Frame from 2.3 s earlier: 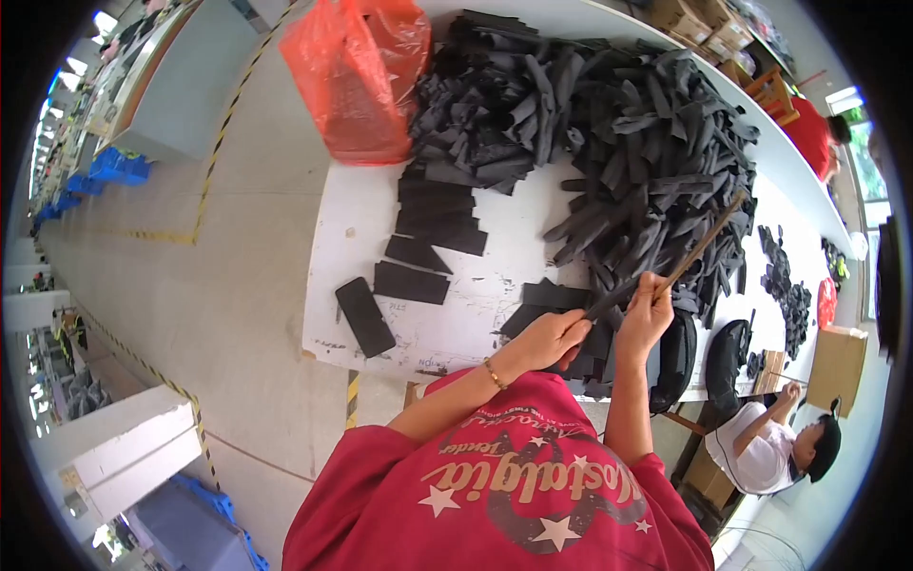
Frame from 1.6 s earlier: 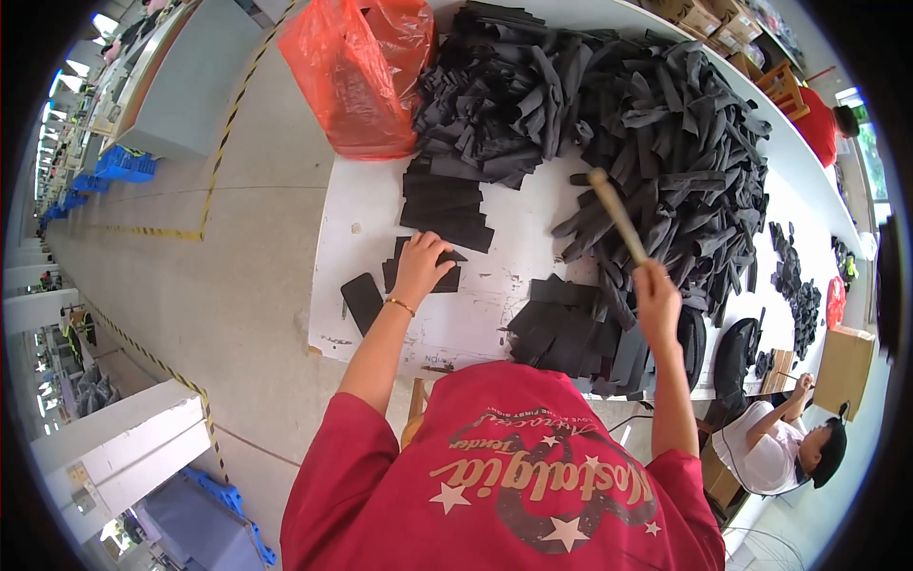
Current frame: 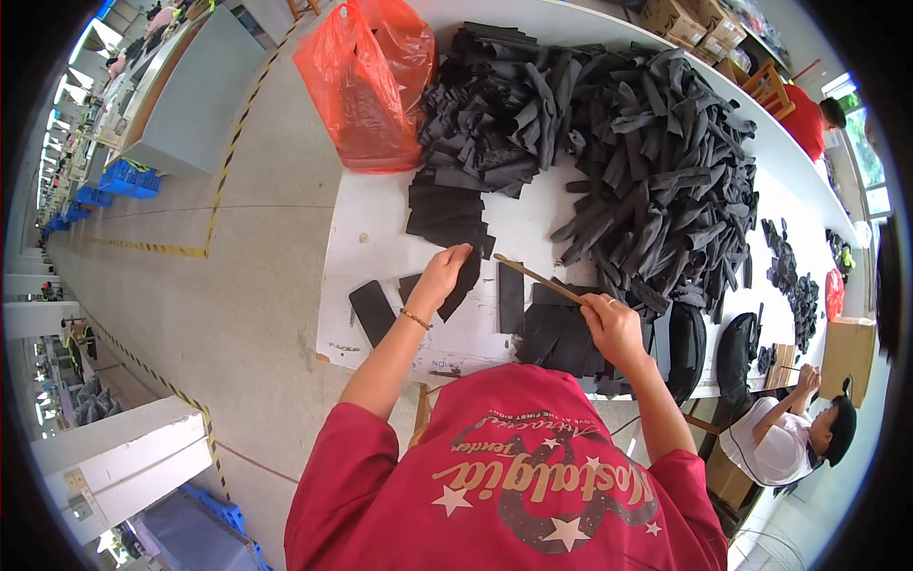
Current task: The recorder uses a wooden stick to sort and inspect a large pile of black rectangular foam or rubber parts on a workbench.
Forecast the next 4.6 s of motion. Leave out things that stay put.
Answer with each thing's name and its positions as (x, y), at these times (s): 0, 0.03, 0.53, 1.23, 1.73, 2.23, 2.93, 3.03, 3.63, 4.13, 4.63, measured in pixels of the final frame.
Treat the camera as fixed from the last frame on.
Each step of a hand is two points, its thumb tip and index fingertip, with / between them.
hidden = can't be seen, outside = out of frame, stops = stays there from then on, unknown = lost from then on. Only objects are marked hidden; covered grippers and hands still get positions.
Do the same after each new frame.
wooden stick: (542, 280) (542, 280) (545, 283) (549, 291) (507, 295) (507, 318) (586, 248) (549, 262) (766, 173) (575, 275) (578, 284)
black fabric sleeve: (462, 281) (462, 281) (465, 278) (467, 280) (495, 286) (472, 281) (548, 293) (564, 303) (703, 183) hidden hidden
black fabric sleeve: (511, 298) (511, 298) (511, 298) (511, 298) (511, 298) (511, 298) (511, 298) (511, 298) (515, 291) (523, 274) (525, 272)
left hand: (466, 251)/(472, 253) (468, 251)/(475, 255) (480, 271)/(477, 267) (482, 273)/(481, 271) (484, 259)/(459, 232) (459, 243)/(475, 250) (535, 266)/(541, 275) (573, 300)/(571, 309) (502, 277)/(494, 281) (514, 277)/(509, 274) (515, 275)/(512, 273)
right hand: (588, 309)/(589, 301) (588, 309)/(589, 301) (593, 310)/(593, 302) (595, 314)/(594, 303) (534, 319)/(536, 312) (527, 347)/(531, 348) (559, 293)/(558, 295) (569, 293)/(568, 295) (743, 195)/(746, 194) (623, 287)/(622, 280) (626, 296)/(625, 288)

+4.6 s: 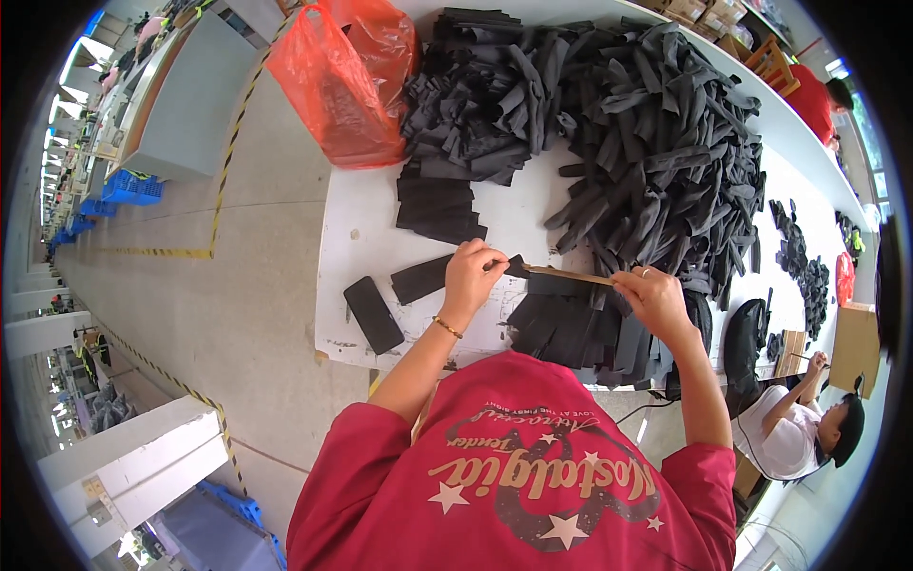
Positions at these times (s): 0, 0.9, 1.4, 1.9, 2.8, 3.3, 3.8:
wooden stick: (571, 274) (494, 274) (501, 256) (526, 334) (568, 250) (811, 157) (536, 267)
black fabric sleeve: (506, 267) (484, 269) (495, 259) (465, 270) (557, 281) (754, 163) hidden
black fabric sleeve: (422, 278) (422, 278) (422, 278) (422, 278) (422, 278) (422, 278) (450, 271)
left hand: (506, 266)/(503, 264) (473, 246)/(485, 247) (489, 241)/(496, 246) (440, 222)/(453, 235) (564, 296)/(561, 307) (483, 277)/(477, 279) (457, 263)/(456, 254)
right hand: (622, 286)/(620, 278) (527, 313)/(527, 306) (527, 304)/(528, 307) (562, 372)/(570, 376) (565, 267)/(572, 269) (794, 160)/(793, 171) (589, 283)/(585, 273)

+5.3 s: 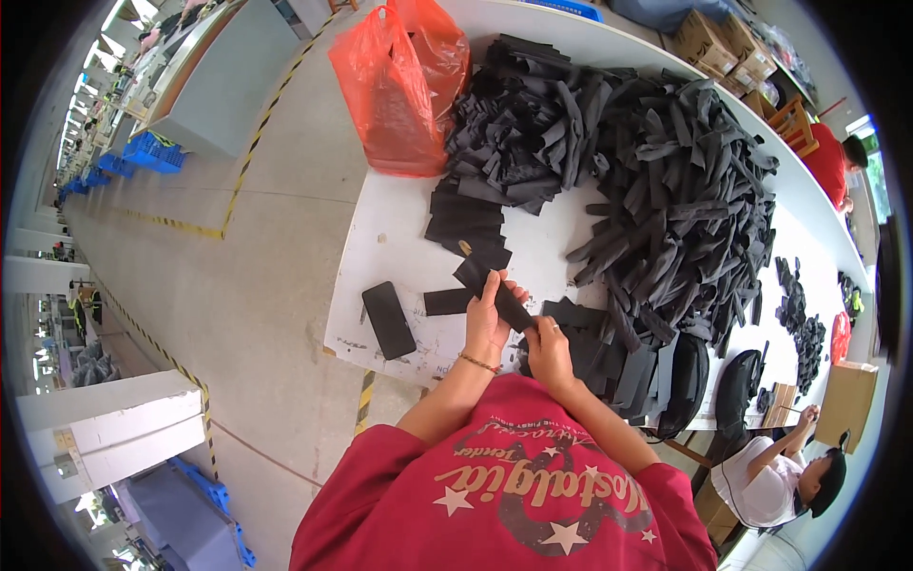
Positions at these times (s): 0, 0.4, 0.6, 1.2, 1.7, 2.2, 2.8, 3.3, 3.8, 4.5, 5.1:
wooden stick: (499, 293) (519, 354) (545, 338) (608, 235) (810, 172) (572, 270) (535, 309) (493, 290) (535, 346) (691, 229) (752, 159)
black fabric sleeve: (495, 294) (469, 300) (489, 294) (578, 309) (727, 172) hidden hidden hidden hidden hidden hidden
black fabric sleeve: (448, 301) (448, 301) (448, 301) (448, 301) (448, 301) (463, 294) (508, 297) (479, 289) (468, 285) (622, 235) hidden
left hand: (492, 271)/(504, 274) (456, 250)/(467, 257) (462, 248)/(474, 254) (573, 321)/(568, 335) (539, 337)/(536, 346) (477, 294)/(473, 291) (506, 296)/(505, 288) (487, 271)/(497, 275) (435, 246)/(450, 260) (589, 312)/(582, 333) (483, 237)/(478, 218)
right hand: (528, 331)/(532, 329) (554, 389)/(558, 392) (566, 381)/(578, 374) (593, 288)/(595, 295) (770, 180)/(760, 189) (618, 301)/(619, 293) (554, 320)/(554, 311) (521, 325)/(526, 325) (566, 388)/(576, 384) (631, 268)/(630, 280) (749, 183)/(748, 187)

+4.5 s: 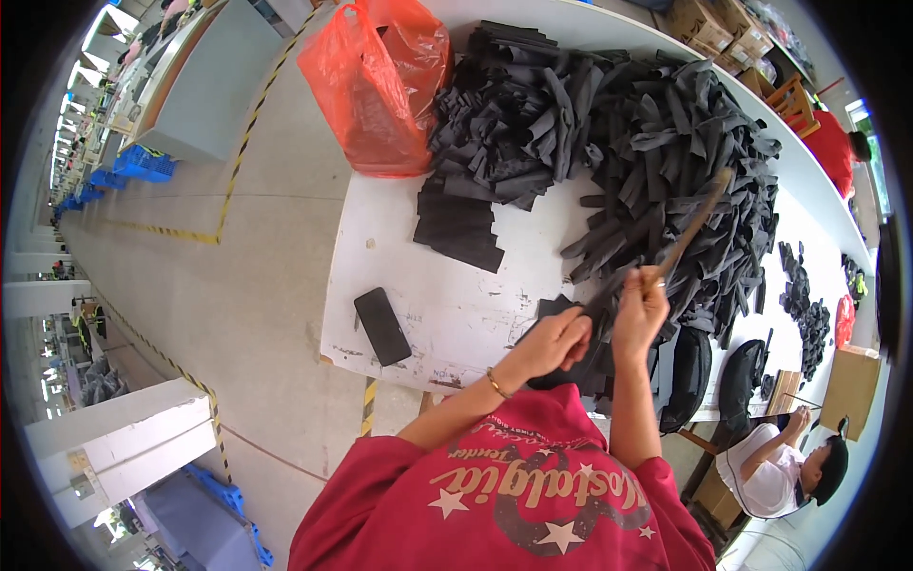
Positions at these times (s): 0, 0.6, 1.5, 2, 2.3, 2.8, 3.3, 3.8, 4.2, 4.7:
wooden stick: (693, 228) (757, 151) (541, 259) (482, 262) (507, 313) (535, 338) (534, 258) (798, 142) (730, 152) (545, 257)
black fabric sleeve: hidden hidden (498, 247) (485, 267) (477, 281) (478, 281) (554, 307) (693, 149) hidden hidden
left hand: (585, 318)/(579, 338) (476, 236)/(470, 216) (498, 255)/(503, 245) (480, 246)/(490, 242) (460, 233)/(470, 237) (440, 235)/(456, 237) (556, 295)/(556, 307) (548, 291)/(549, 311) (470, 212)/(469, 204) (473, 231)/(475, 224)
right hand: (630, 271)/(628, 283) (754, 177)/(753, 180) (574, 275)/(571, 265) (515, 305)/(514, 300) (530, 345)/(532, 345) (561, 382)/(569, 373) (560, 290)/(561, 286) (741, 156)/(735, 164) (743, 208)/(742, 204) (594, 282)/(595, 272)

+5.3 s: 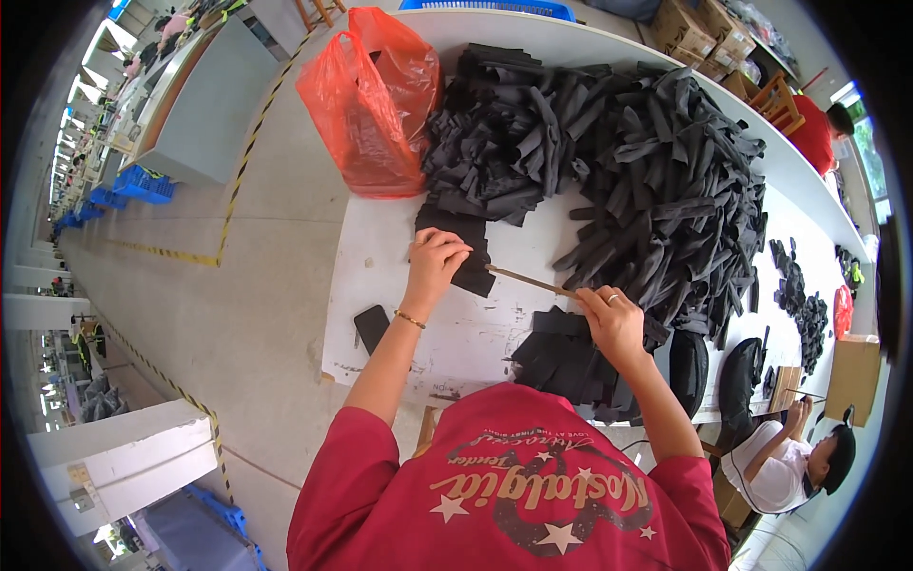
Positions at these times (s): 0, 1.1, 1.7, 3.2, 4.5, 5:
wooden stick: (534, 281) (494, 319) (532, 270) (526, 266) (556, 273) (821, 197)
black fabric sleeve: (468, 260) (467, 290) (519, 304) hidden hidden hidden
black fabric sleeve: hidden hidden hidden (488, 259) (544, 304) (744, 200)
left hand: (467, 255)/(468, 253) (447, 256)/(458, 259) (478, 259)/(489, 263) (489, 255)/(490, 247) (546, 290)/(547, 290) (521, 299)/(520, 301)
right hand: (585, 303)/(585, 294) (522, 337)/(525, 336) (536, 315)/(541, 307) (561, 283)/(558, 271) (555, 305)/(561, 310) (770, 186)/(770, 193)

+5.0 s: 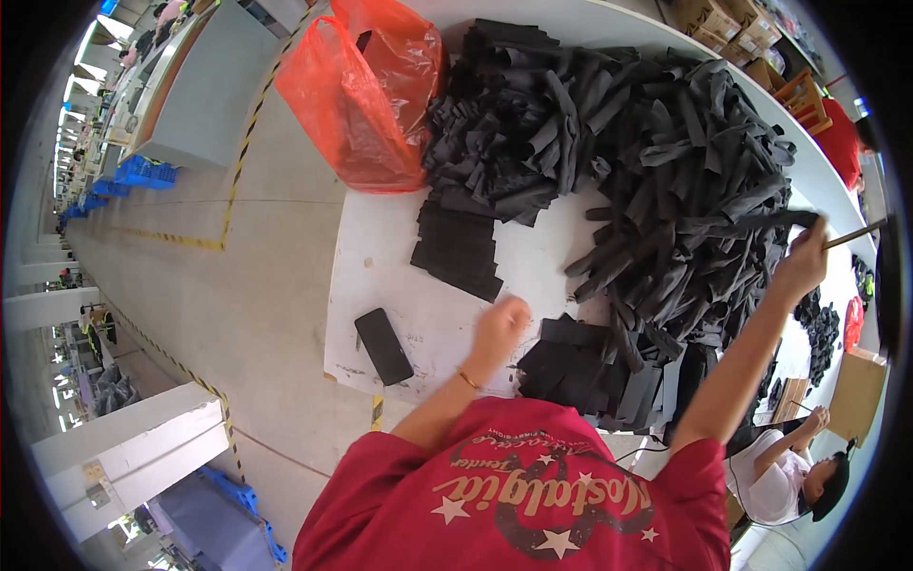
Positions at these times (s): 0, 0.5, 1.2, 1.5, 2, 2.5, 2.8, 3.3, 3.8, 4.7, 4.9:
wooden stick: (853, 234) (564, 265) (511, 285) (483, 276) (511, 322) (588, 298) (579, 258) (807, 194) (528, 293) (481, 298) (503, 343)
black fabric sleeve: hidden (466, 263) (495, 281) (488, 285) (492, 294) (535, 328) (575, 315) (760, 181) hidden hidden hidden
black fabric sleeve: hidden hidden hidden hidden hidden (452, 271) (452, 271) (465, 265) (463, 274) (476, 311) (458, 310)
left hand: (526, 312)/(525, 314) (469, 259)/(468, 253) (509, 288)/(496, 267) (477, 277)/(490, 276) (483, 255)/(487, 265) (498, 273)/(511, 286) (573, 325)/(567, 342) (469, 268)/(466, 262) (462, 271)/(459, 265) (475, 282)/(485, 284) (440, 264)/(449, 268)
right hand: (803, 212)/(800, 216) (625, 291)/(621, 279) (543, 316)/(543, 304) (515, 320)/(517, 319) (527, 353)/(528, 350) (550, 340)/(559, 329) (586, 295)/(588, 299) (787, 186)/(790, 187) (577, 313)/(578, 307) (514, 338)/(521, 339) (534, 380)/(541, 380)

